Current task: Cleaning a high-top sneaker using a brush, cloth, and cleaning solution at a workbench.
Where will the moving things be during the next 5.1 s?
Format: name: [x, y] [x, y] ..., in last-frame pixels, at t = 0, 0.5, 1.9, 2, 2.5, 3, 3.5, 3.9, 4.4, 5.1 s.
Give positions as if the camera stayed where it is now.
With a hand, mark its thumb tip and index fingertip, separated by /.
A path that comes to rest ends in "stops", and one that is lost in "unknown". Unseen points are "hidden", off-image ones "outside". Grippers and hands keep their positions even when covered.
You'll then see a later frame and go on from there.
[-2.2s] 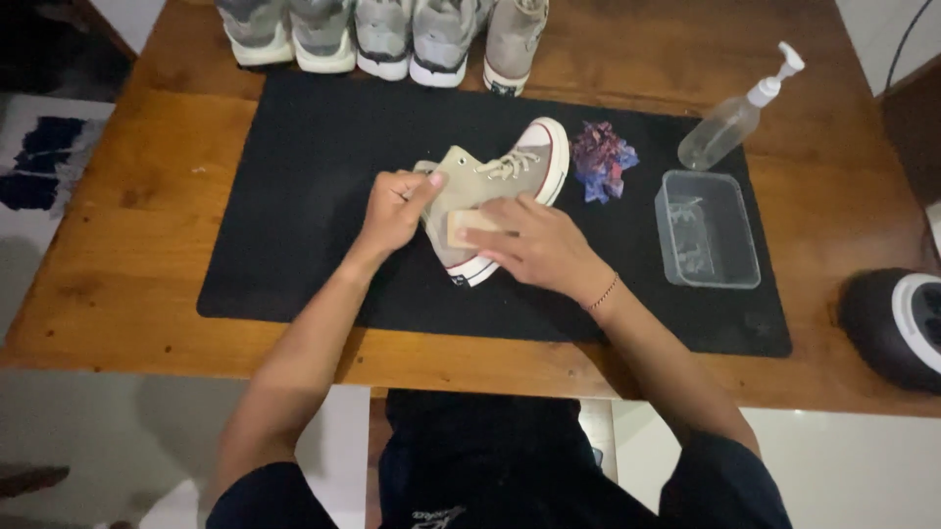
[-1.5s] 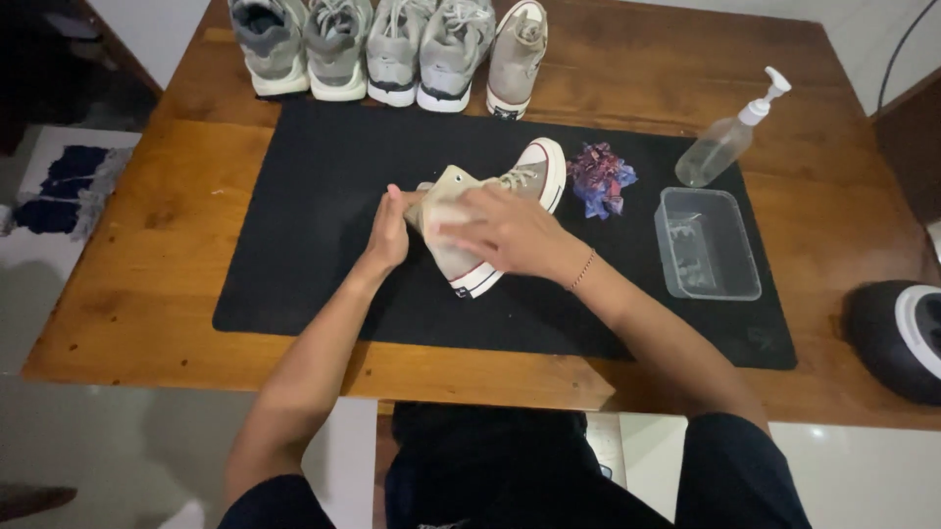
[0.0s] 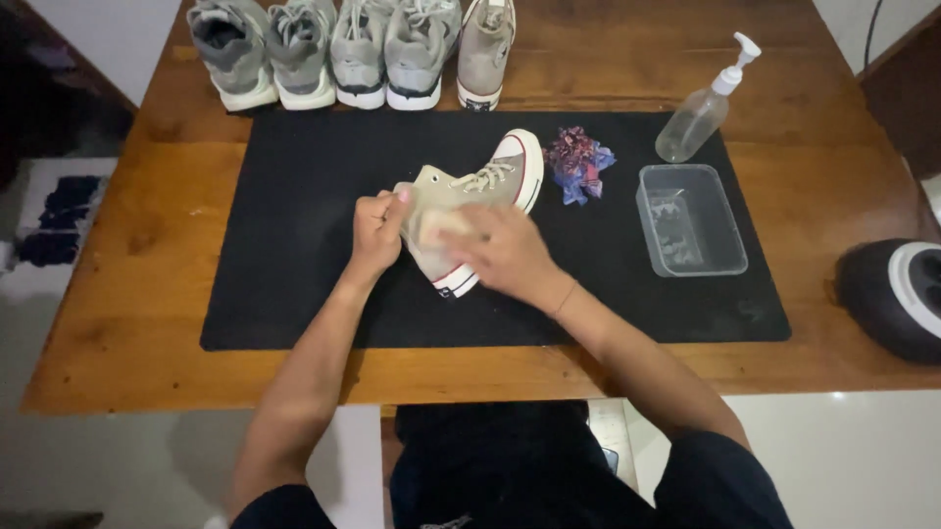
wooden shoe brush: [444, 229] [456, 217] [452, 272] [450, 269] [501, 208] [517, 201] [504, 221] [534, 180] [550, 175] [680, 210]
left hand: [403, 193]/[387, 230] [406, 191]/[390, 232] [403, 193]/[387, 231] [402, 193]/[386, 230] [400, 191]/[383, 230] [396, 190]/[377, 229] [392, 185]/[373, 228] [394, 184]/[376, 228] [398, 192]/[372, 230] [454, 243]/[425, 259]
right hand: [452, 254]/[435, 238] [459, 244]/[444, 225] [465, 285]/[447, 282] [465, 279]/[445, 280] [513, 222]/[497, 216] [527, 218]/[515, 217] [534, 241]/[513, 233] [539, 198]/[530, 192] [564, 190]/[551, 183] [676, 203]/[679, 221]

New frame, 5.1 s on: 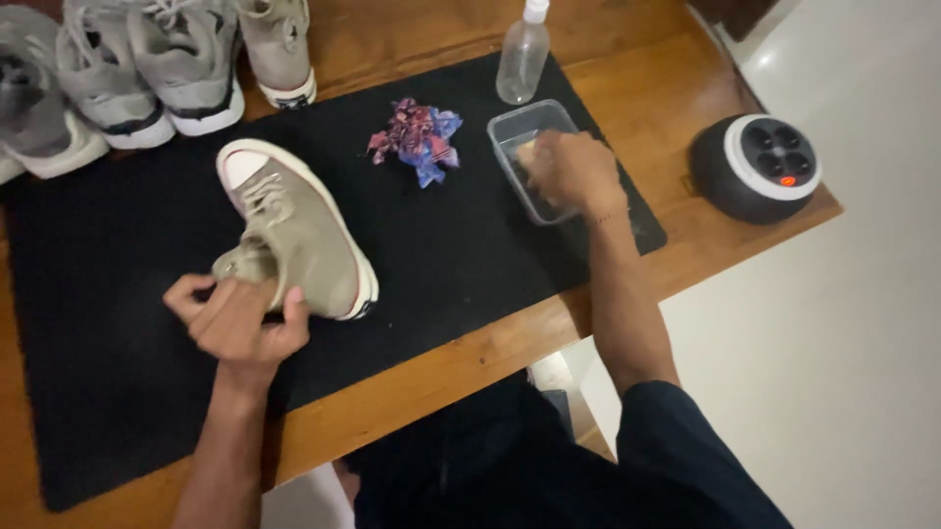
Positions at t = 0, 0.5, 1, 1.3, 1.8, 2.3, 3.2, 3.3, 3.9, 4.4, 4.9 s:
beige high-top sneaker: [298, 235] [305, 240] [314, 300] [314, 266] [302, 231] [282, 239] [300, 228] [302, 229] [302, 230] [308, 229] [321, 242]
wooden shoe brush: [532, 154] [535, 141] [535, 115] [520, 125] [495, 114] [329, 289] [344, 238] [348, 207] [365, 184] [346, 254] [371, 189]
left hand: [291, 289]/[271, 315] [305, 288]/[289, 254] [350, 220]/[328, 200] [368, 294]/[330, 269] [287, 225]/[292, 209] [292, 236]/[273, 247] [299, 234]/[280, 254] [305, 234]/[285, 251] [305, 239]/[285, 258] [309, 241]/[289, 261] [328, 249]/[303, 272]
right hand: [525, 150]/[536, 164] [545, 155]/[542, 143] [530, 145]/[539, 113] [514, 152]/[523, 122] [508, 141]/[504, 117] [353, 292]/[341, 288] [372, 245]/[347, 245] [379, 214]/[355, 217] [392, 192]/[368, 194] [369, 253]/[349, 265] [394, 203]/[366, 204]

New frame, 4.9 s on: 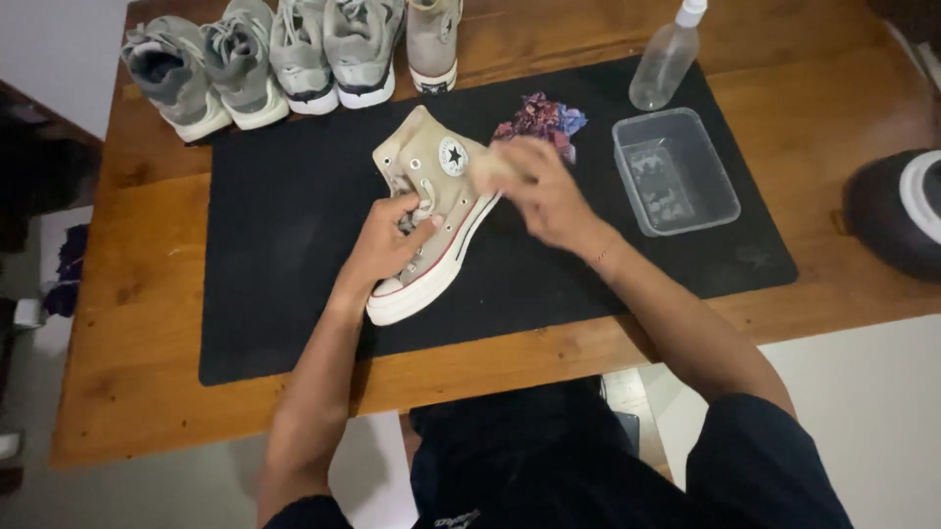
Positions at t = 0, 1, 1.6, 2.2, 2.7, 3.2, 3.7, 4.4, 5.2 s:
beige high-top sneaker: [438, 210] [421, 208] [413, 211] [416, 207] [417, 208] [421, 202] [422, 204] [401, 215] [418, 202]
wooden shoe brush: [491, 170] [520, 218] [525, 226] stops
crumpled red and blue cloth: [541, 123] [541, 123] [455, 167] [455, 229] [457, 227] [447, 241] [450, 238] [445, 226] [443, 310]
left hand: [443, 218]/[418, 233] [419, 209]/[395, 223] [413, 203]/[399, 218] [429, 209]/[412, 221] [419, 213]/[400, 228] [423, 214]/[398, 231] [416, 223]/[400, 233] [406, 208]/[391, 229] [437, 216]/[424, 221]
right hand: [508, 188]/[483, 184] [519, 217]/[516, 195] [455, 164]/[449, 146] [448, 242]/[443, 225] [447, 239]/[440, 223] [443, 255]/[436, 246] [449, 254]/[437, 242] [439, 236]/[434, 219] [454, 322]/[437, 299]

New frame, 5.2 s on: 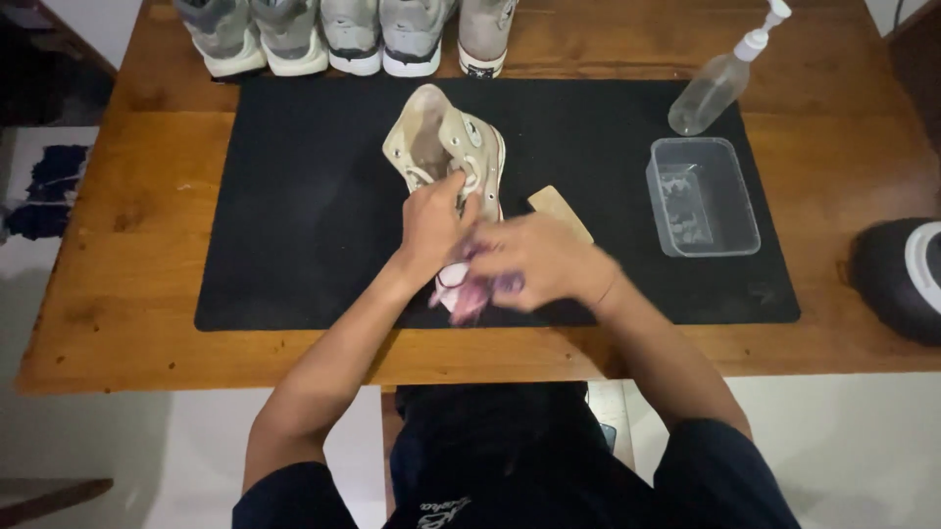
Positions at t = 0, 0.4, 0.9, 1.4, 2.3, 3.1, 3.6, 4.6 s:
beige high-top sneaker: [459, 179] [457, 179] [463, 186] [463, 190] [469, 194] [436, 196] [456, 198] [401, 189]
wooden shoe brush: [560, 215] [560, 215] [560, 215] [560, 215] [560, 215] [552, 211] [553, 212] [565, 196]
crumpled red and blue cloth: [475, 289] [471, 284] [496, 237] [510, 185] [545, 149] [592, 126] stops
left hand: [475, 197]/[460, 200] [475, 194]/[458, 197] [476, 199]/[458, 205] [466, 192]/[439, 207] [465, 194]/[440, 209] [450, 184]/[432, 158] [409, 145]/[440, 132] [403, 207]/[381, 207]
right hand: [482, 304]/[469, 278] [473, 302]/[467, 284] [489, 259]/[478, 231] [505, 196]/[497, 178] [541, 176]/[537, 141] [546, 237]/[551, 196] [551, 237]/[546, 194] [556, 219]/[551, 173]

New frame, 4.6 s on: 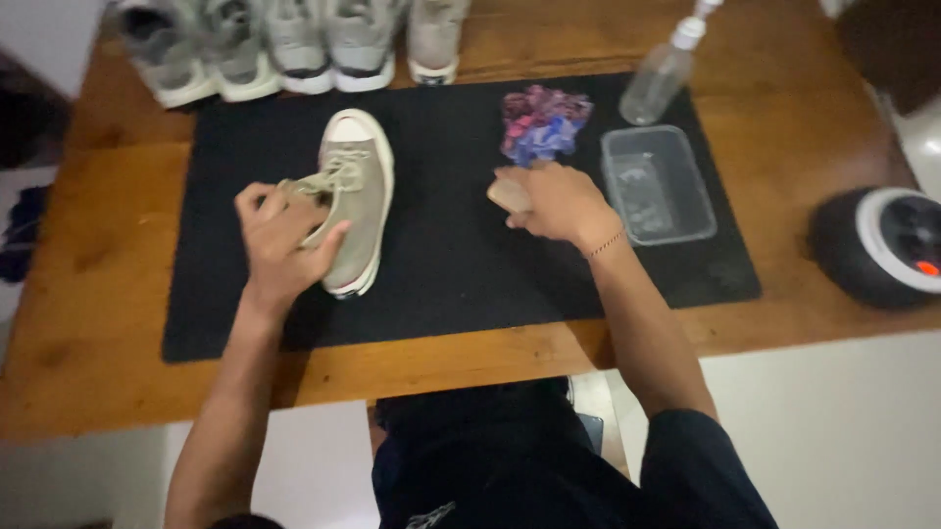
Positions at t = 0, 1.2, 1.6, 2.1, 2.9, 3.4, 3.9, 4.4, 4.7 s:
beige high-top sneaker: [350, 203] [399, 191] [405, 208] [416, 204] [413, 206] [410, 211] [413, 215] stops
wooden shoe brush: [512, 195] [644, 151] [518, 176] [401, 229] [400, 278] [431, 216] [441, 218] [455, 225] [468, 203]
left hand: [352, 220]/[331, 222] [369, 190]/[358, 198] [338, 196]/[358, 199] [367, 187]/[354, 223] [355, 183]/[344, 224] [350, 184]/[347, 223] [347, 185]/[344, 227] [350, 187]/[345, 226] [354, 189]/[344, 227]
right hand: [510, 219]/[501, 174] [630, 169]/[653, 164] [527, 198]/[520, 175] [425, 249]/[395, 234] [420, 287]/[396, 286] [447, 236]/[427, 222] [455, 235]/[439, 227] [462, 237]/[445, 229] [474, 220]/[465, 210]

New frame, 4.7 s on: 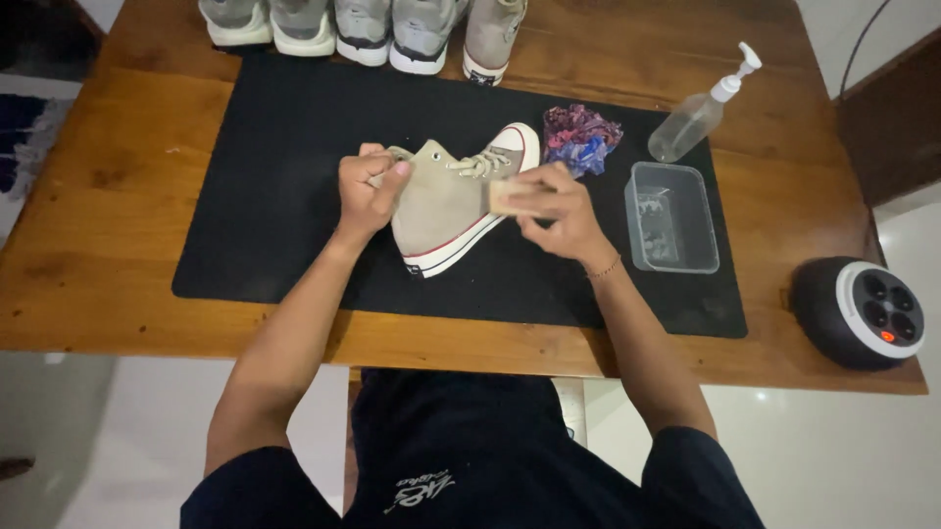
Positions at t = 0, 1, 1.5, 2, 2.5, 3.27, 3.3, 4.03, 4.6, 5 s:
wooden shoe brush: [513, 197] [455, 208] [444, 264] [477, 235] [452, 261] [419, 278] [427, 274] [440, 258] [416, 277] [451, 248]
left hand: [406, 162]/[385, 197] [406, 156]/[392, 198] [401, 156]/[387, 196] [396, 155]/[384, 196] [389, 152]/[377, 194] [395, 152]/[379, 195] stops
right hand: [513, 214]/[506, 203] [465, 223]/[453, 220] [455, 276]/[443, 279] [489, 244]/[482, 249] [464, 278]/[456, 278] [445, 294]/[435, 288] [446, 296]/[436, 289] [448, 278]/[439, 273] [425, 289]/[417, 290] [458, 270]/[458, 263]

